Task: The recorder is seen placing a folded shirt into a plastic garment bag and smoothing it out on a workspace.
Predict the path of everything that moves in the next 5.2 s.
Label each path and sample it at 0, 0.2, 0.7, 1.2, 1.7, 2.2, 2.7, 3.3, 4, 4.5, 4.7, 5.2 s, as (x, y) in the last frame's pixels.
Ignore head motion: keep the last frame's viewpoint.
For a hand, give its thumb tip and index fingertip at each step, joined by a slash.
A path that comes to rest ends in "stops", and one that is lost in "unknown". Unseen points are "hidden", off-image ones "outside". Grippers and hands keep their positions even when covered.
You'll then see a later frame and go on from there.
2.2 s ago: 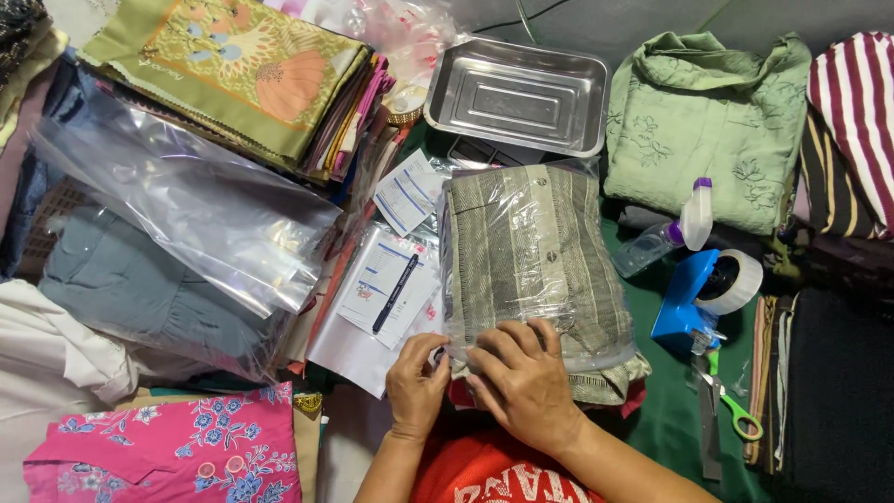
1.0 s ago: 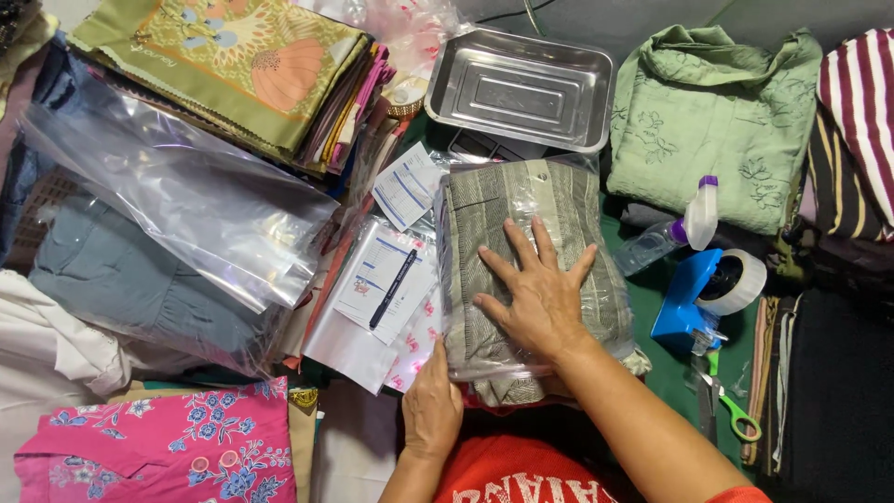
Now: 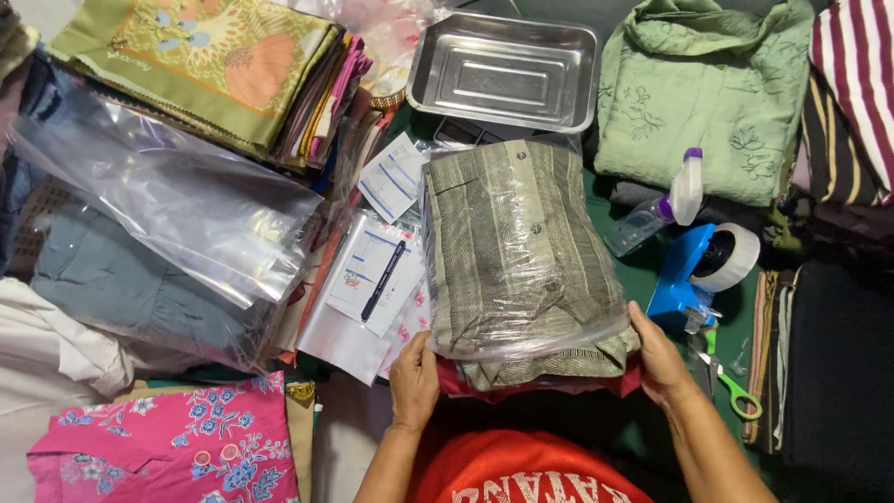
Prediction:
stack of folded clothes with olive striped shirt on top: (520, 265) (527, 264) (531, 285) (524, 290) (522, 268) (531, 259) (538, 268) (536, 271) (530, 286) (521, 274) stops
clear plastic garment bag: (517, 249) (522, 242) (527, 261) (521, 272) (522, 253) (531, 251) (538, 272) (536, 271) (530, 286) (521, 274) stops
left hand: (426, 344)/(428, 330) (422, 341)/(438, 331) (423, 362)/(436, 344) (423, 379)/(423, 367) (433, 362)/(426, 345) (546, 349)/(543, 332) (537, 387)/(530, 377) (457, 253)/(435, 232) (484, 302)/(426, 263) (459, 234)/(427, 229) (472, 249)/(439, 233) (470, 253)/(427, 235)
right hand: (632, 306)/(600, 307) (649, 318)/(626, 304) (630, 355)/(631, 321) (638, 352)/(632, 340) (633, 335)/(641, 316) (624, 344)/(625, 332) (615, 391)/(629, 379) (593, 249)/(616, 218) (573, 305)/(612, 248) (589, 214)/(587, 201) (585, 253)/(586, 236) (588, 248)/(592, 233)

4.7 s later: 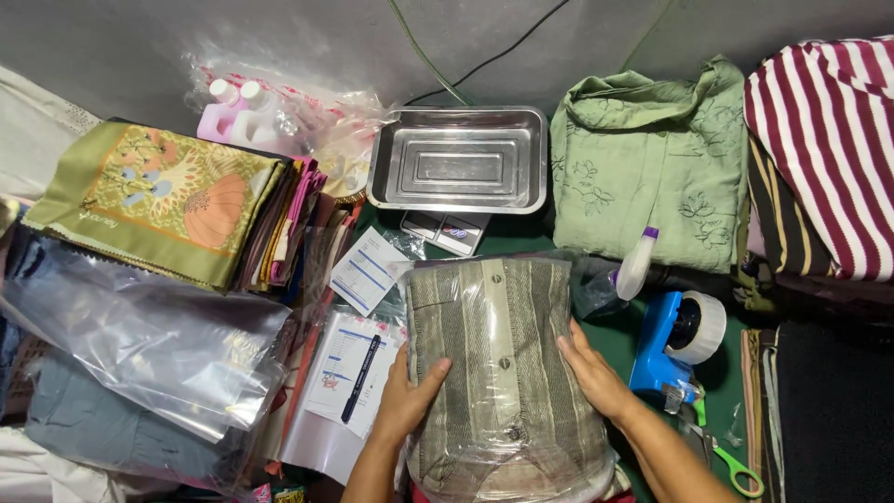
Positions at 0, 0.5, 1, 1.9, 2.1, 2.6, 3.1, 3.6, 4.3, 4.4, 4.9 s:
stack of folded clothes with olive striped shirt on top: (500, 377) (501, 376) (497, 392) (497, 392) (494, 362) (496, 377) (500, 386) (492, 359) (505, 370) (510, 369) (519, 366)
clear plastic garment bag: (500, 377) (501, 379) (497, 393) (497, 394) (494, 364) (496, 379) (500, 387) (492, 360) (505, 374) (511, 375) (519, 370)
left hand: (446, 361)/(418, 337) (445, 363)/(407, 341) (416, 384)/(428, 387) (409, 434)/(410, 407) (410, 412)/(422, 393) (409, 452)/(418, 419) (413, 465)/(411, 426) (400, 459)/(403, 422) (424, 461)/(398, 433) (438, 468)/(403, 435) (417, 456)/(411, 439)
right hand: (566, 345)/(569, 321) (563, 349)/(571, 323) (591, 378)/(563, 361) (598, 444)/(589, 392) (601, 388)/(590, 357) (623, 438)/(603, 415) (634, 501)/(618, 462) (630, 439)/(614, 421) (618, 474)/(628, 474) (619, 470)/(627, 461) (624, 491)/(622, 444)

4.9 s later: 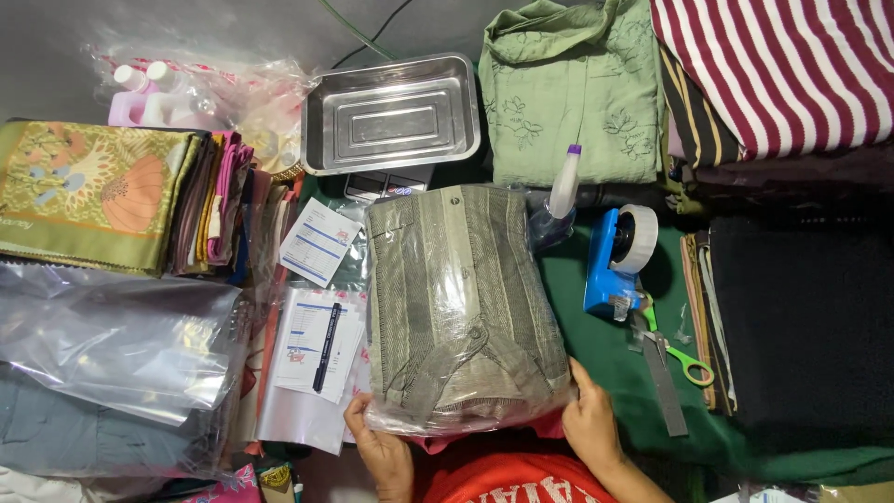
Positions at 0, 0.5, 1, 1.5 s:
left hand: (379, 409)/(370, 395) (384, 433)/(368, 400) (387, 424)/(369, 407) (404, 448)/(394, 416)
right hand: (575, 397)/(569, 358) (568, 418)/(552, 384) (578, 416)/(568, 382) (585, 408)/(567, 385)

